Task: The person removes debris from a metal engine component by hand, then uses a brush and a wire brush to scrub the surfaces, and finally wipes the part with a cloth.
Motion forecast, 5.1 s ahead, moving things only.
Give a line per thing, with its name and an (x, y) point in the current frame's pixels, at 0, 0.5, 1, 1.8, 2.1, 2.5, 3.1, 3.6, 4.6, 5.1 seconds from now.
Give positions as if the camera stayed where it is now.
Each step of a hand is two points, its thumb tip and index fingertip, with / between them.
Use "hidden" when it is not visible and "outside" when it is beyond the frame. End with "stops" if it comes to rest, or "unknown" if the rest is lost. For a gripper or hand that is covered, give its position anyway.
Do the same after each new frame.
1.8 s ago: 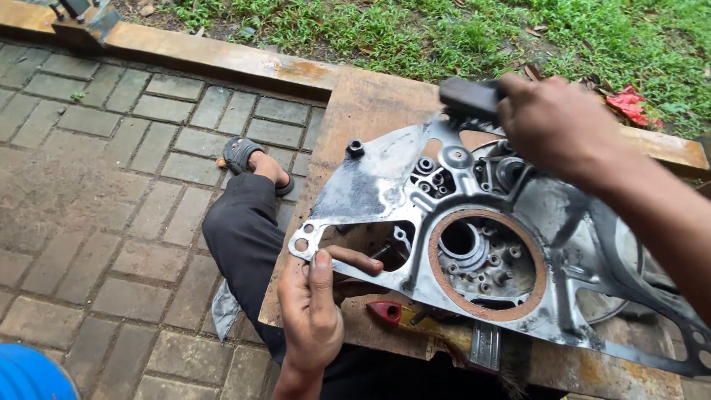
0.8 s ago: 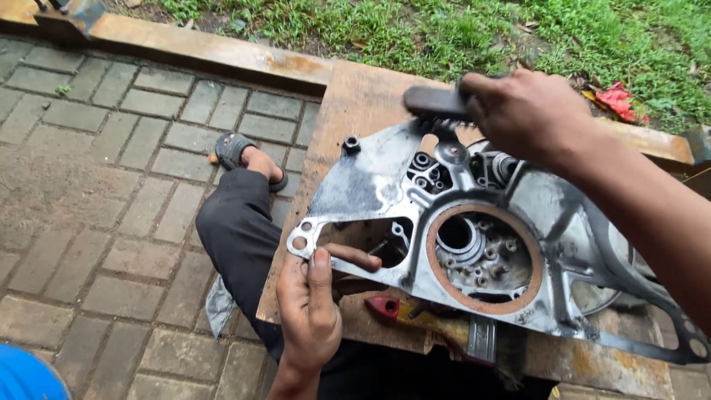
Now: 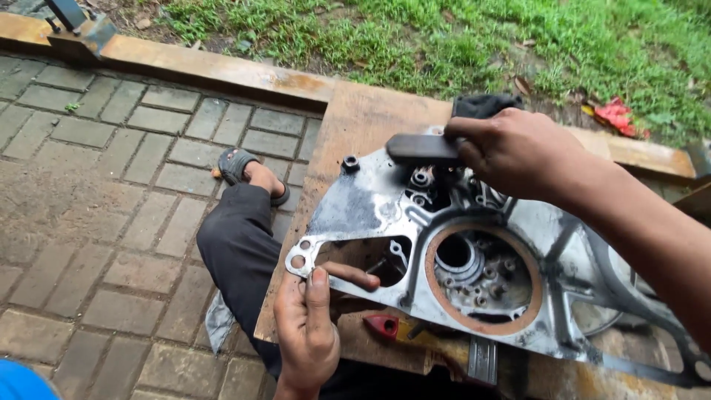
silver metal engine plate with brown ring: (487, 214) (485, 213) (482, 212) (481, 211) (478, 198) (477, 197) (472, 198) (471, 196) (468, 188) (473, 190)
dark-handled wire brush: (448, 150) (463, 124) (340, 165) (414, 145) (381, 161) (543, 137) (545, 182) (553, 179) (489, 206) (487, 203)
left hand: (316, 270)/(348, 264) (317, 265)/(350, 263) (315, 269)/(353, 270) (314, 268)/(328, 242) (308, 267)/(339, 261) (304, 267)/(318, 250) (297, 268)/(304, 261) (296, 263)/(311, 265) (293, 265)/(299, 250) (296, 265)/(310, 257)
right hand: (457, 134)/(457, 137) (462, 119)/(473, 130) (354, 167)/(357, 150) (423, 140)/(406, 129) (396, 155)/(383, 143) (551, 121)/(567, 122) (548, 171)/(553, 187) (551, 168)/(564, 189) (489, 190)/(513, 216) (494, 186)/(510, 213)

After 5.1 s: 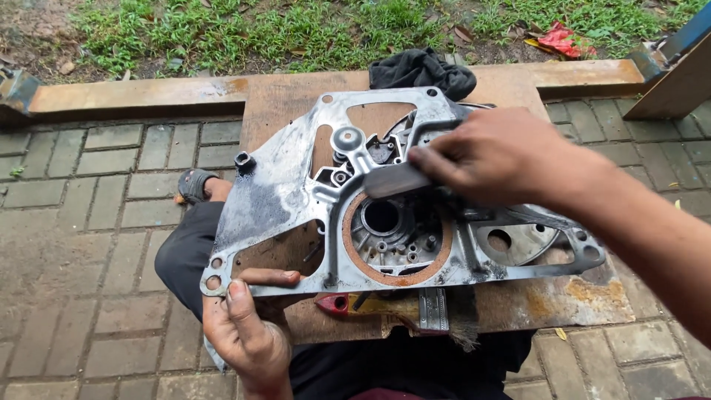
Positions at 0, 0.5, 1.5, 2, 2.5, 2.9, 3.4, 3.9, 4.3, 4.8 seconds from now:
silver metal engine plate with brown ring: (398, 167) (391, 174) (388, 171) (366, 156) (354, 164) (353, 165) (350, 173) stops
dark-handled wire brush: (413, 177) (452, 208) (527, 268) stops
dark grey cloth: (421, 73) (421, 73) (421, 73) (384, 64) (297, 41) (200, 214) (234, 188) (265, 64) (235, 175) (261, 184)
left hand: (234, 285)/(254, 272) (230, 284)/(245, 275) (235, 274)/(228, 252) (232, 266)/(232, 246) (262, 256)/(246, 236) (269, 263)/(247, 236) (272, 263)/(247, 236) (270, 265)/(232, 229) (276, 264)/(258, 247) (278, 267)/(254, 248)

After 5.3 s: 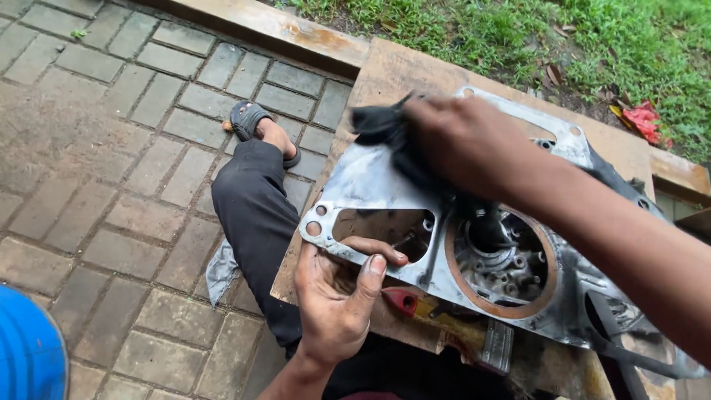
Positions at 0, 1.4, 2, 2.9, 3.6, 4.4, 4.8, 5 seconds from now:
silver metal engine plate with brown ring: (502, 194) (500, 194) (513, 186) (516, 191) (510, 192) (519, 192) (521, 198) (523, 201)
dark grey cloth: (405, 144) (376, 130) (339, 161) (335, 189) (327, 198) (447, 109) (458, 97) (420, 108)
left hand: (381, 258)/(359, 228) (379, 261)/(352, 227) (380, 268)/(338, 223) (379, 260)/(359, 225) (383, 259)/(353, 223) (386, 267)/(345, 213) (381, 267)/(342, 212) (382, 269)/(348, 217)
right hand: (406, 139)/(403, 138) (355, 163)/(365, 157) (322, 207)/(334, 205) (349, 232)/(329, 209) (349, 221)/(334, 207) (465, 125)/(439, 101) (479, 84)/(470, 108) (436, 100)/(434, 123)

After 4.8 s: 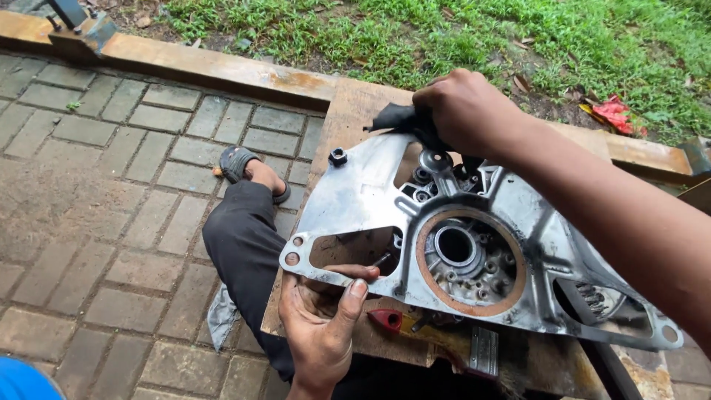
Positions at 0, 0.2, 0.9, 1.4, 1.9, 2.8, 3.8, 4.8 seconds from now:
silver metal engine plate with brown ring: (472, 202) (474, 205) (482, 211) (480, 213) (480, 213) (461, 212) (465, 200) (470, 201)
dark grey cloth: (413, 122) (381, 136) (536, 107) (525, 182) (507, 207) (439, 214) (425, 276) (442, 241)
left hand: (359, 280)/(321, 235) (359, 281)/(326, 239) (362, 285)/(319, 236) (344, 272)/(321, 234) (345, 277)/(319, 235) (348, 276)/(354, 272) (349, 280)/(339, 262) (351, 281)/(353, 274)
right hand: (432, 108)/(428, 129) (396, 127)/(398, 146) (553, 79)/(535, 73) (551, 182)/(523, 178) (540, 221)/(522, 220) (431, 265)/(419, 263) (447, 287)/(425, 289) (448, 241)/(425, 209)

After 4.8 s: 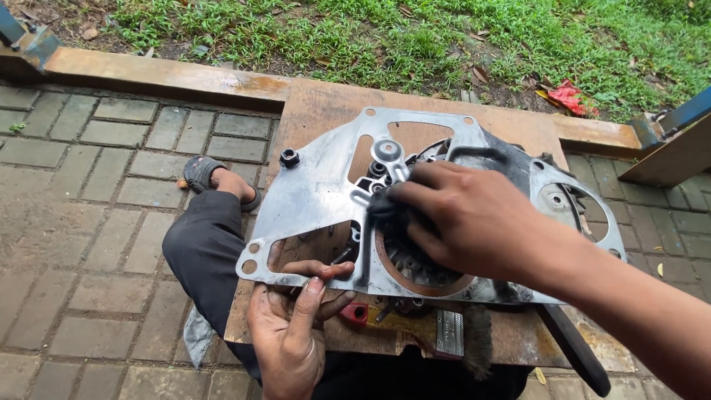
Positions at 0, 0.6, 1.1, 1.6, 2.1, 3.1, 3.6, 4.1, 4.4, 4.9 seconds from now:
dark grey cloth: (402, 228) (411, 244) (390, 248) (401, 248) (407, 246) (486, 258) (660, 262) (580, 227) (581, 220) (581, 220)
left hand: (315, 277)/(318, 270) (313, 278)/(310, 265) (314, 277)/(310, 268) (313, 276)/(311, 267) (312, 275)/(309, 265) (304, 274)/(288, 248) (304, 274)/(276, 235) (306, 273)/(279, 233) (304, 272)/(277, 228) (305, 271)/(276, 227)
right hand: (407, 227)/(383, 198) (388, 206)/(368, 189) (398, 271)/(362, 255) (387, 316)/(370, 313) (378, 308)/(367, 307) (515, 330)/(464, 314) (690, 208)/(672, 204) (557, 234)/(561, 213) (450, 280)/(446, 263) (430, 280)/(430, 257)

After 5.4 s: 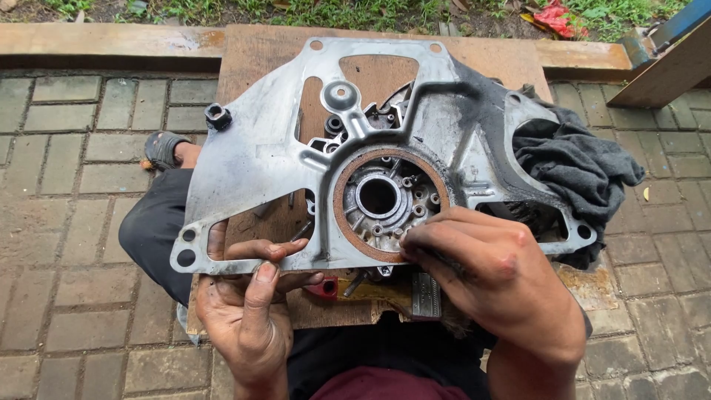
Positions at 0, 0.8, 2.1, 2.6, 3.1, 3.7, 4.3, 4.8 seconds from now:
left hand: (264, 267)/(224, 217) (264, 265)/(225, 219) (263, 269)/(225, 220) (331, 345)/(332, 317) (381, 259)/(370, 268) (402, 256)/(380, 268) (412, 263)/(404, 255) (400, 263)/(397, 249)
right hand: (408, 255)/(409, 237) (400, 249)/(408, 228) (456, 232)/(445, 229) (428, 238)/(426, 229) (432, 258)/(434, 244) (423, 265)/(427, 260) stops

